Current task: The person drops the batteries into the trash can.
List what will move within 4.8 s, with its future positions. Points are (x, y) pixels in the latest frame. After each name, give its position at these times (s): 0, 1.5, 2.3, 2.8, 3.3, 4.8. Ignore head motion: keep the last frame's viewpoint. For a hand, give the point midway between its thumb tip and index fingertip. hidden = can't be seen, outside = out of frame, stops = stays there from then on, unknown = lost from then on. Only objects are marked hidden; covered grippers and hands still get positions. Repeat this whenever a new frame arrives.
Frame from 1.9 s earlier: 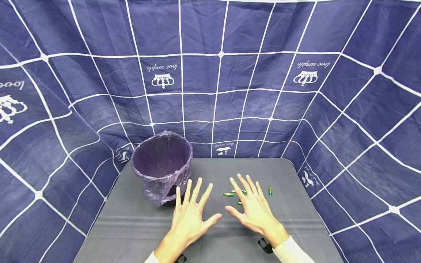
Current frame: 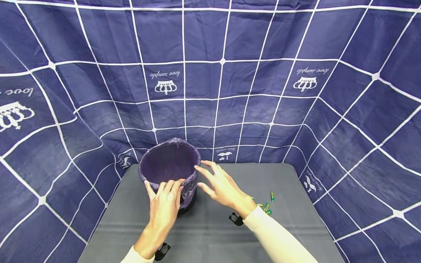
purple trash can with plastic liner: (171, 175) (191, 182) stops
left hand: (178, 185) (183, 181) (174, 163) stops
right hand: (193, 176) (211, 189) (222, 184) (254, 181) (272, 188) (266, 194)

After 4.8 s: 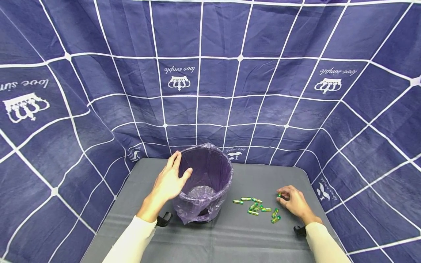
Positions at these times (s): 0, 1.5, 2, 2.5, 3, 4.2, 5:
green and gold battery: (281, 195) (238, 164) (215, 157) (201, 153) (201, 194) stops
right hand: (277, 199) (233, 164) (209, 158) (194, 154) (201, 159) (251, 177) (272, 202)

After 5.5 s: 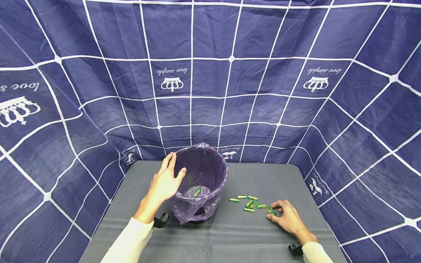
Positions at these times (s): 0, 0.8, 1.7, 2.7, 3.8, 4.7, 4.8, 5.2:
green and gold battery: (272, 215) (271, 214) (273, 212) (266, 196) (251, 175) (236, 158) (234, 156) (223, 150)
right hand: (269, 215) (267, 216) (269, 216) (264, 200) (248, 178) (232, 160) (230, 159) (218, 153)

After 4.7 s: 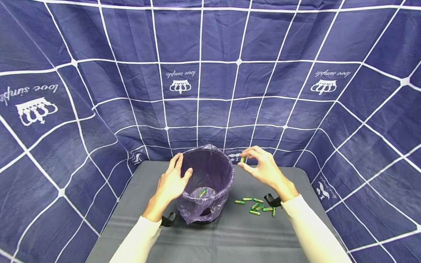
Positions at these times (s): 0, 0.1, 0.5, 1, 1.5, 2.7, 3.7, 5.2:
green and gold battery: (243, 159) (240, 157) (229, 151) (213, 147) (203, 145) (196, 194) stops
right hand: (238, 161) (236, 160) (224, 154) (207, 150) (197, 148) (213, 152) (240, 162) (268, 191)

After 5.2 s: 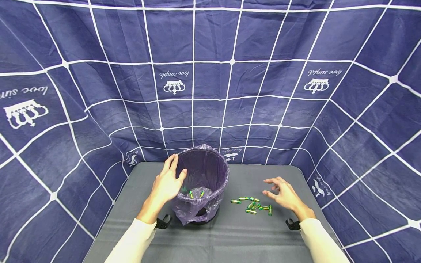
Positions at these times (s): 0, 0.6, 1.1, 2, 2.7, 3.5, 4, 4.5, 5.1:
green and gold battery: (270, 210) (270, 210) (270, 210) (270, 209) (271, 208) (269, 200) (263, 190) (255, 178) (239, 164)
right hand: (263, 190) (267, 203) (267, 210) (265, 213) (266, 213) (265, 204) (259, 195) (252, 183) (235, 168)

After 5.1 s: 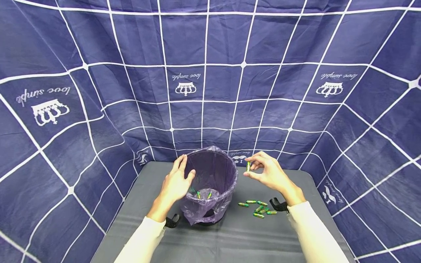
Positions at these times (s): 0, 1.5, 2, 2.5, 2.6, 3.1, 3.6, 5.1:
green and gold battery: (248, 167) (210, 145) hidden hidden hidden hidden hidden hidden
right hand: (243, 170) (203, 148) (212, 148) (224, 153) (227, 154) (237, 163) (249, 177) (266, 211)

